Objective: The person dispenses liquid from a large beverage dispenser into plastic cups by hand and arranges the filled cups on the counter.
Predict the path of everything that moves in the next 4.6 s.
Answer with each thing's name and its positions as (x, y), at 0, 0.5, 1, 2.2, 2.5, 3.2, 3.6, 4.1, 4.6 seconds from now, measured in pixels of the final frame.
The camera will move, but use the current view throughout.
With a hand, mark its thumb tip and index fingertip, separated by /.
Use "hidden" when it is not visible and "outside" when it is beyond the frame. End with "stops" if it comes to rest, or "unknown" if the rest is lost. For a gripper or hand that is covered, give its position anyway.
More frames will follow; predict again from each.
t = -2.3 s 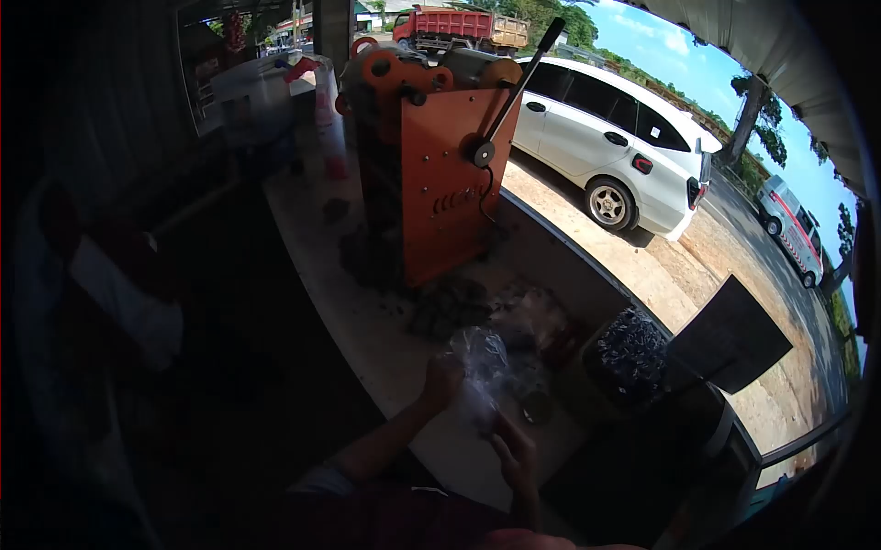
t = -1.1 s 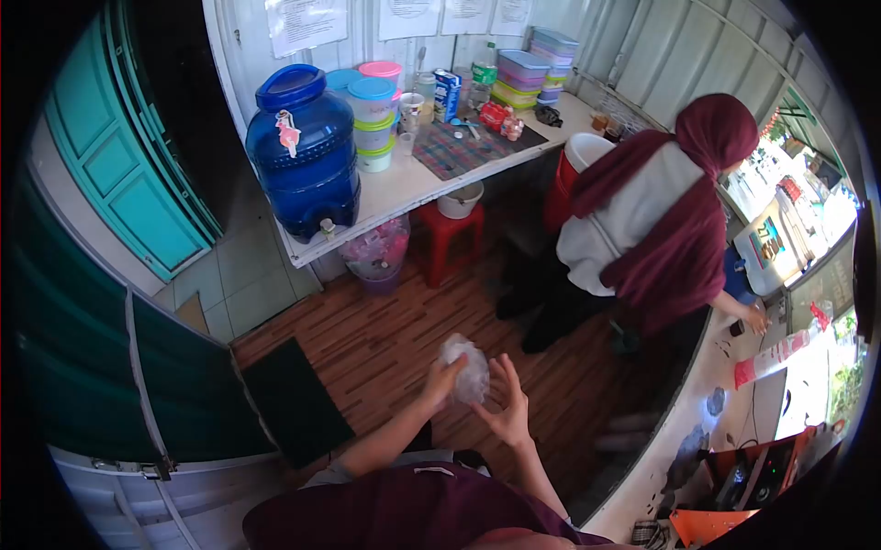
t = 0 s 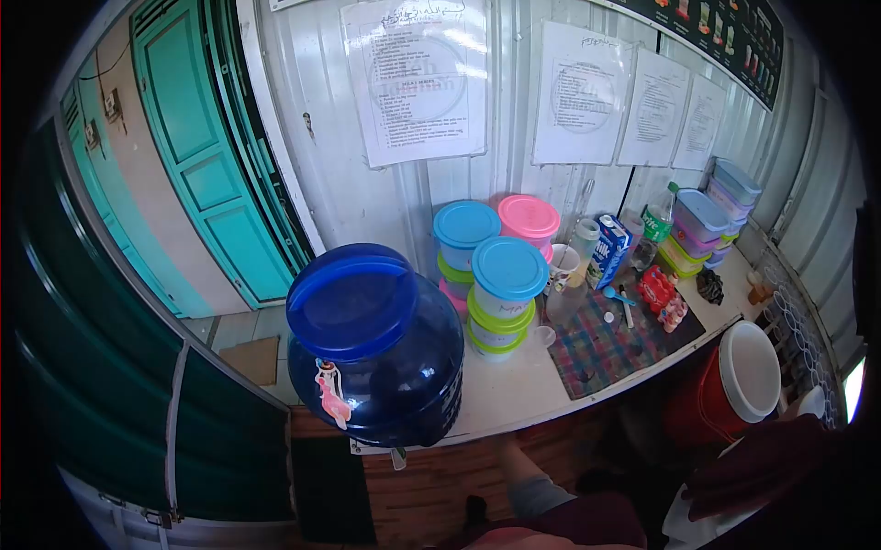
left hand: (386, 511)/(374, 504) (410, 514)/(405, 516) outside outside outside unknown
right hand: (476, 398)/(477, 394) (498, 524)/(499, 517) outside outside outside unknown

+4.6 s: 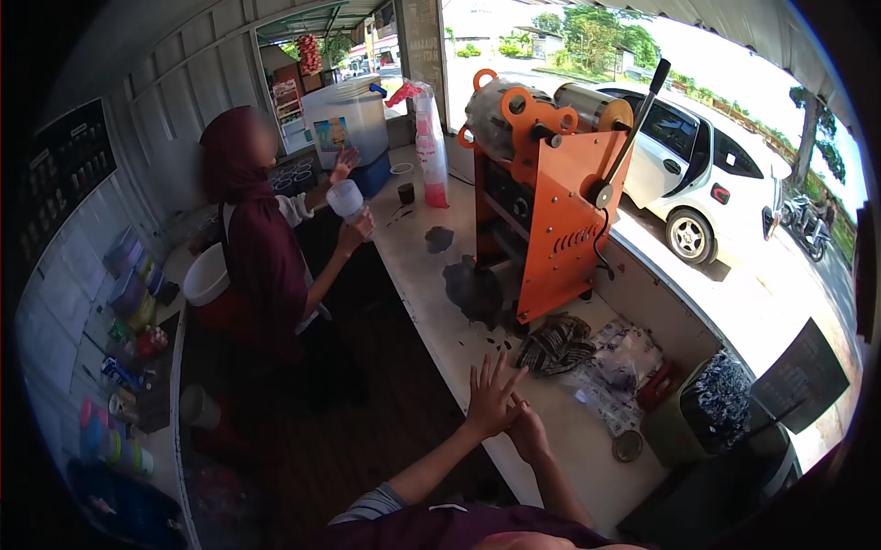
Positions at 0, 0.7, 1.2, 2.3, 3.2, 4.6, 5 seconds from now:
short stack of clear plastic cups: hidden (418, 244) (418, 244) (351, 227) (338, 267) (337, 226) (331, 231)
left hand: (529, 402)/(523, 365) (497, 433)/(500, 397) (367, 407)/(357, 392) (336, 267)/(326, 245) (346, 290)/(345, 268) (344, 244)/(342, 231) (342, 248)/(340, 234)
right hand: (525, 402)/(507, 389) (476, 431)/(474, 417) (419, 359)/(421, 345) (345, 249)/(364, 228) (337, 278)/(353, 258) (335, 231)/(353, 218) (336, 228)/(351, 215)

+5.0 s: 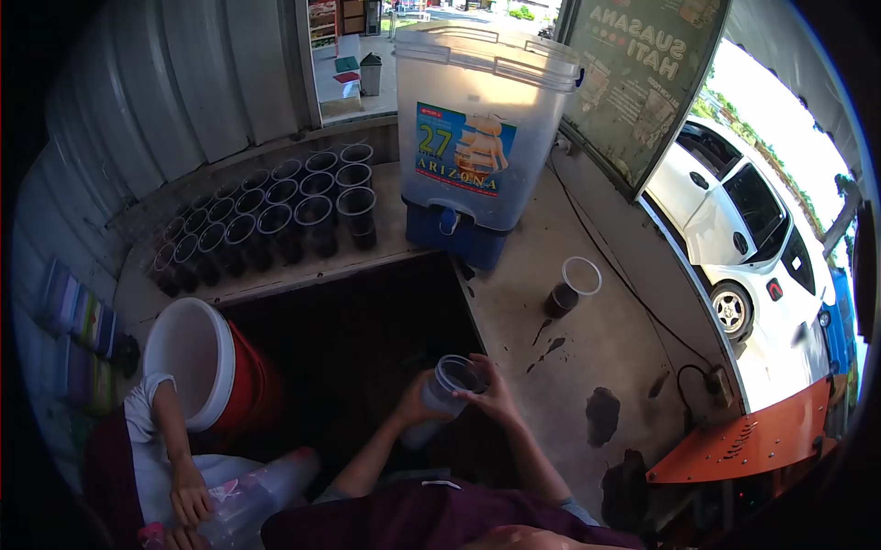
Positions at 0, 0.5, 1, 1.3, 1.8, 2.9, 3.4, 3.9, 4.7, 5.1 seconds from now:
short stack of clear plastic cups: (439, 399) (407, 308) (382, 357) (338, 380) (336, 451) (381, 374) (378, 375) stops
left hand: (450, 418)/(439, 371) (423, 322)/(406, 289) (391, 375)/(385, 348) (356, 397)/(343, 377) (356, 455)/(337, 445) (388, 391)/(390, 365) (388, 392)/(393, 377) (386, 388)/(386, 382) (384, 383)/(386, 368) (383, 396)/(376, 372)
right hand: (451, 397)/(474, 354) (428, 246)/(462, 213) (427, 251)/(450, 231) stops

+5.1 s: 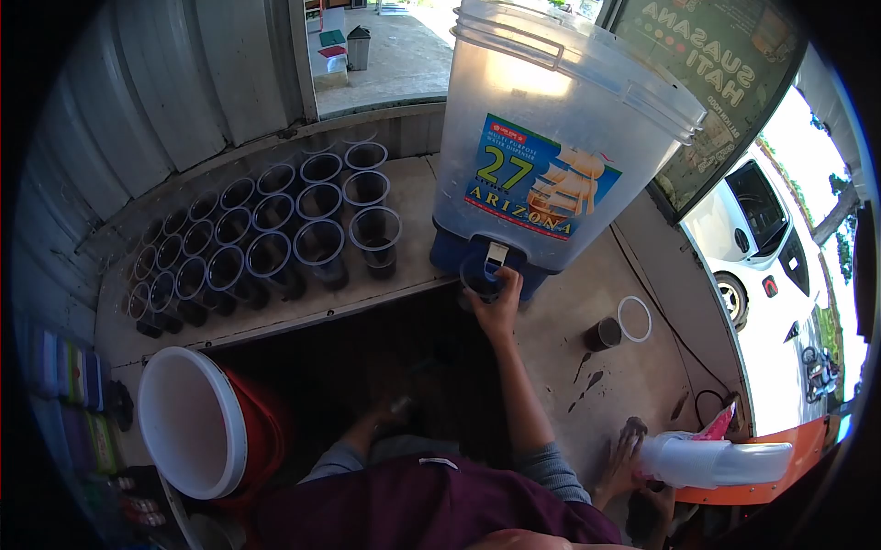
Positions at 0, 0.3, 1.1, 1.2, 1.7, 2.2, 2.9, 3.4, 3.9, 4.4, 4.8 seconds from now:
short stack of clear plastic cups: (398, 410) (398, 409) (396, 410) (395, 409) (396, 409) (443, 329) (465, 311) (472, 297) (470, 307) (423, 407) (427, 427)
clear plastic cup: (479, 282) (480, 283) (480, 282) (480, 282) (480, 283) (483, 282) (556, 317) (572, 293) stops
left hand: (404, 423)/(392, 393) (404, 423)/(394, 392) (402, 425)/(391, 392) (404, 419)/(394, 393) (397, 415)/(395, 393) (452, 351)/(431, 311) (474, 336)/(453, 294) (484, 322)/(459, 280) (488, 327)/(470, 283) (439, 417)/(444, 380) (431, 446)/(453, 410)
right hand: (469, 291)/(500, 271) (469, 291)/(501, 271) (470, 291)/(499, 272) (469, 291)/(498, 272) (469, 292)/(498, 272) (472, 284)/(511, 261) (547, 325)/(589, 304) (565, 296)/(604, 288) (474, 289)/(512, 266) (475, 295)/(497, 264) unknown

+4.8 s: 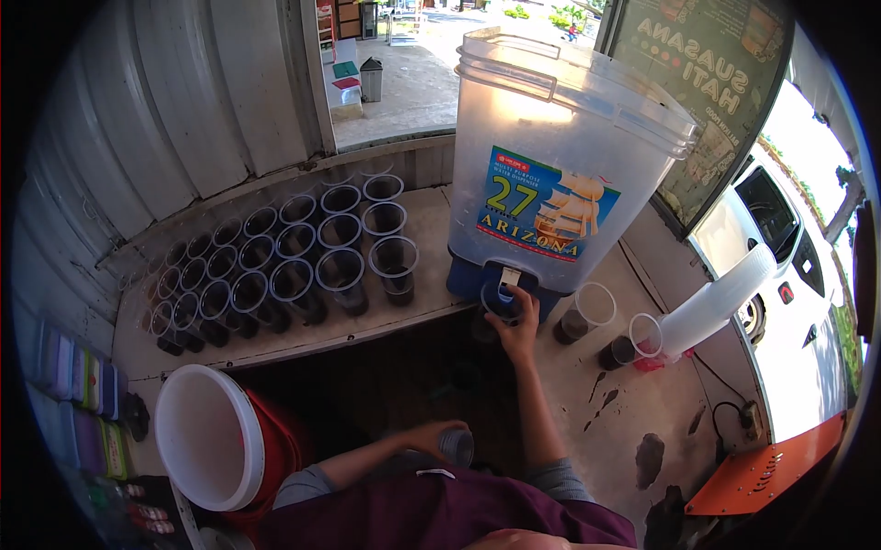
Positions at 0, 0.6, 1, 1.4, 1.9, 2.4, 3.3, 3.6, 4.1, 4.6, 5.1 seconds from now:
short stack of clear plastic cups: (443, 447) (447, 444) (451, 450) (443, 447) (442, 443) (442, 442) (441, 442) (441, 442) (441, 441) (455, 357) (477, 333)
clear plastic cup: (497, 307) (496, 307) (497, 309) (497, 310) (497, 308) (496, 308) (496, 308) (496, 308) (496, 307) (496, 306) (526, 373)
left hand: (447, 466)/(469, 431) (457, 461)/(471, 428) (455, 465)/(483, 428) (439, 464)/(473, 430) (442, 461)/(470, 426) (445, 460)/(471, 425) (444, 459)/(469, 426) (443, 459)/(469, 425) (443, 459)/(468, 424) (464, 376)/(446, 338) (490, 353)/(467, 315)

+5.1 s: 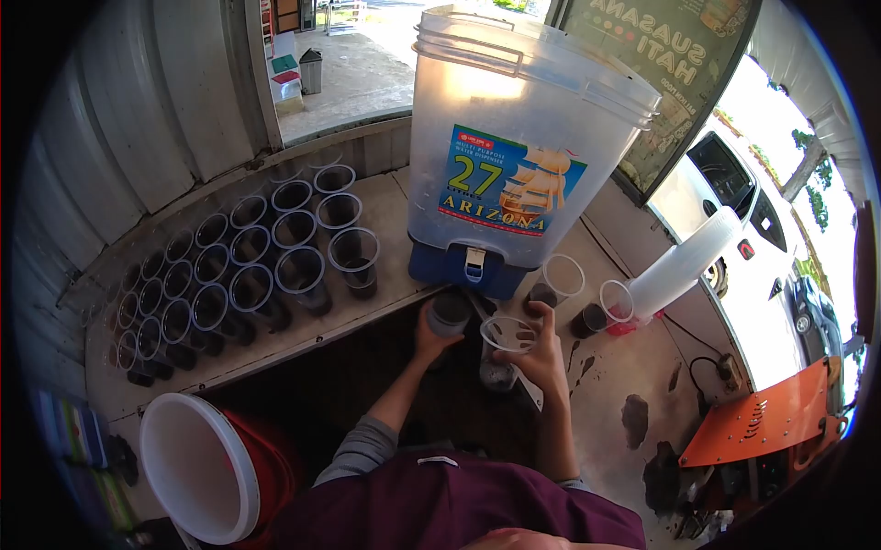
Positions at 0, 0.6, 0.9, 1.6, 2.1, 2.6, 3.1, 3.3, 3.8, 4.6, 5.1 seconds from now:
short stack of clear plastic cups: (446, 318) (458, 295) (460, 293) (459, 304) (432, 398) (448, 438) (448, 437) (450, 436) (438, 422) (422, 390) (421, 389)
clear plastic cup: (504, 352) (575, 329) stops
left hand: (463, 336)/(434, 300) (477, 314)/(442, 274) (479, 312)/(443, 271) (482, 316)/(449, 270) (452, 399)/(446, 365) (450, 457)/(474, 421) (449, 453)/(471, 419) (454, 447)/(472, 418) (444, 441)/(465, 397) (441, 393)/(425, 355) (439, 393)/(422, 354)
right hand: (497, 355)/(533, 304) (568, 332)/(609, 317) (575, 330)/(616, 314) (458, 295)/(497, 272) (461, 293)/(478, 274) stops

